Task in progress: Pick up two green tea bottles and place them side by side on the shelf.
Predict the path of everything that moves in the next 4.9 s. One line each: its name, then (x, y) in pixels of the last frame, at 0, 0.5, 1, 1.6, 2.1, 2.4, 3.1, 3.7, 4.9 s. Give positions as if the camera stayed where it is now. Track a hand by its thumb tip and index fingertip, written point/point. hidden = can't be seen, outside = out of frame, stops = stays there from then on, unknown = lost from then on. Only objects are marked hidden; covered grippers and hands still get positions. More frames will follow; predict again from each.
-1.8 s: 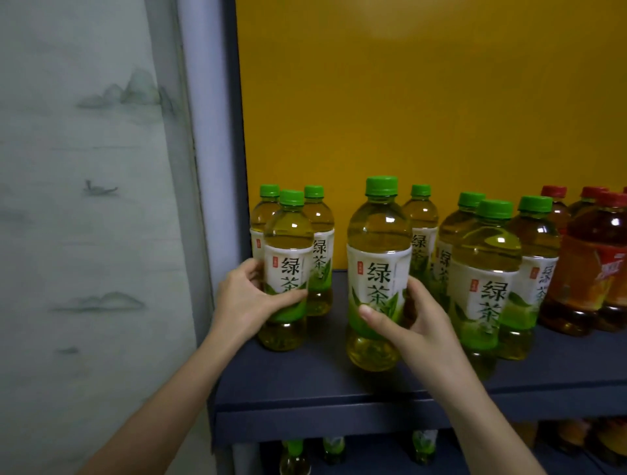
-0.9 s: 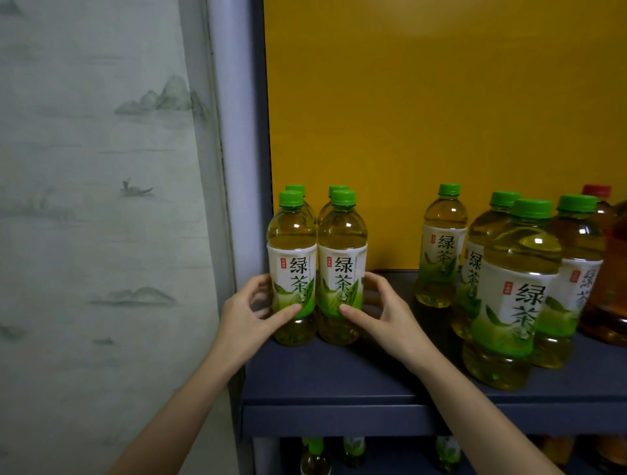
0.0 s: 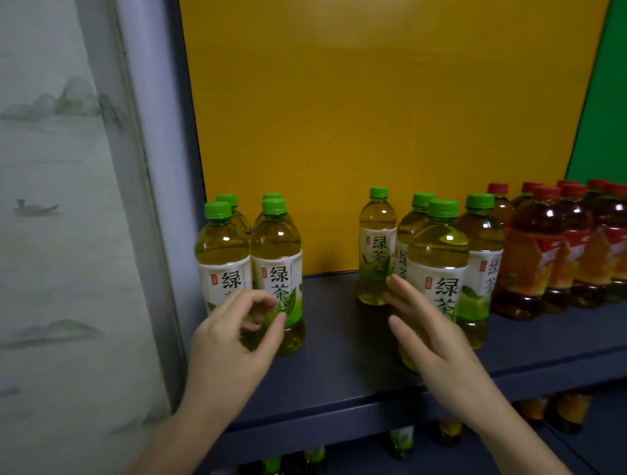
green tea bottle: (377, 247) (377, 247) (374, 244) (343, 254) (338, 253) (331, 253) (312, 219) stops
green tea bottle: (409, 255) (409, 255) (419, 263) (398, 257) (371, 251) (363, 251) (354, 216) stops
green tea bottle: (436, 284) (436, 284) (436, 284) (436, 284) (436, 284) (436, 284) (436, 284) (431, 275) (331, 275)
green tea bottle: (479, 271) (479, 271) (479, 271) (479, 271) (479, 271) (479, 271) (479, 271) (479, 271) (406, 265)
left hand: (285, 316)/(280, 304) (381, 266)/(351, 239) (383, 272)/(369, 254) (357, 279)/(325, 260) (347, 276)/(317, 260) (340, 277)/(311, 262) (361, 301)/(329, 269) (507, 315)/(454, 272) (391, 306)/(354, 291)
right hand: (386, 319)/(386, 271) (417, 313)/(431, 265) (430, 313)/(439, 262) (386, 283)/(413, 249) (365, 267)/(380, 236) (359, 268)/(372, 239) (386, 286)/(391, 242) (528, 286)/(527, 255) (406, 297)/(418, 252)

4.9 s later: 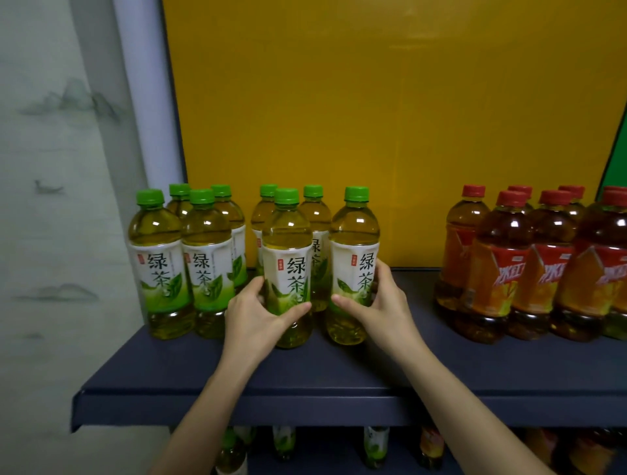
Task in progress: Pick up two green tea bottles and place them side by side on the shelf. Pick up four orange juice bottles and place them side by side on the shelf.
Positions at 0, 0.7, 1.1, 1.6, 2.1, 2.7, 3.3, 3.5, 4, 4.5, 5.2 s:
green tea bottle: (287, 269) (273, 267) (270, 264) (267, 265) (266, 264) (266, 264) (264, 265) (262, 263) (264, 265) (264, 265) hidden
green tea bottle: (353, 266) (323, 267) (317, 263) (316, 263) (316, 264) (318, 264) (316, 265) (313, 264) stops
left hand: (313, 305)/(284, 286) (291, 313)/(253, 283) (284, 307)/(249, 280) (282, 306)/(249, 279) (246, 317)/(230, 299) (181, 299)/(188, 263) (188, 298)/(194, 260) (194, 304)/(180, 262) (257, 322)/(248, 310) (497, 396)/(483, 380) (534, 320)/(473, 271)
right hand: (329, 298)/(357, 253) (316, 320)/(329, 277) (304, 316)/(325, 282) (303, 315)/(325, 281) (315, 308)/(342, 276) (286, 295)/(310, 249) (283, 292)/(311, 247) (286, 297)/(310, 257) (464, 337)/(456, 313) outside outside

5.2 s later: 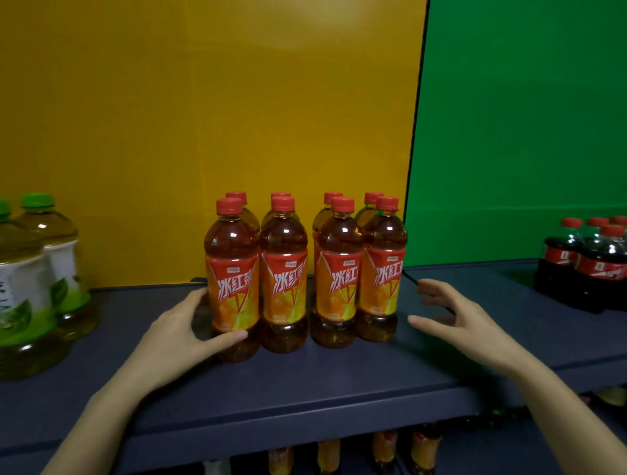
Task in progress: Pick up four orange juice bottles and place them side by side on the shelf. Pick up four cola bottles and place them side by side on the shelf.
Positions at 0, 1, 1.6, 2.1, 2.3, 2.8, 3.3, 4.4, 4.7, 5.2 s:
red-capped orange drink bottle: (232, 280) (241, 276) (250, 273) hidden hidden hidden hidden hidden hidden hidden
red-capped orange drink bottle: (283, 274) (292, 272) (296, 272) hidden hidden hidden hidden hidden hidden hidden
cola bottle: (602, 268) (602, 268) (602, 268) (602, 268) (602, 268) (602, 268) (602, 268) (605, 267) (621, 266) outside
cola bottle: outside outside outside outside outside outside outside (622, 267) outside outside
left hand: (250, 335)/(225, 284) (276, 318)/(260, 270) (276, 321)/(250, 316) (499, 381)/(486, 371) (580, 387)/(551, 378) outside/(596, 309) outside/(578, 282) outside/(573, 255) outside/(585, 242) outside
right hand: (409, 321)/(411, 282) (362, 303)/(373, 246) (508, 328)/(494, 301) outside outside outside outside outside outside outside

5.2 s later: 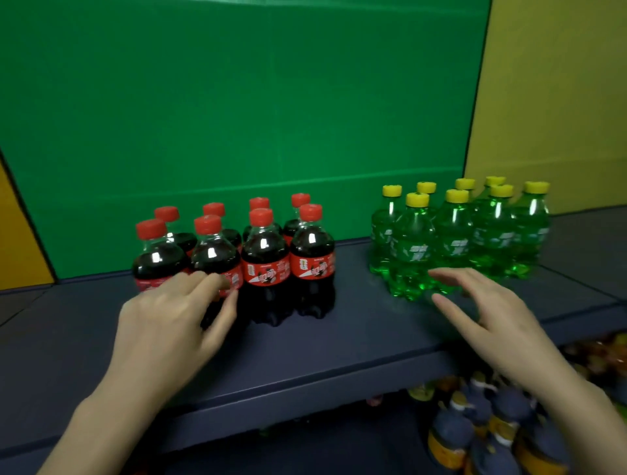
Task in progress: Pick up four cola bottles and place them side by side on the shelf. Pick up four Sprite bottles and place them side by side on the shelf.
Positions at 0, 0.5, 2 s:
left hand: (231, 289)/(221, 290) (382, 306)/(358, 302) (477, 264)/(410, 224)
right hand: (436, 296)/(423, 270) (605, 275)/(581, 257) (514, 242)/(507, 203)

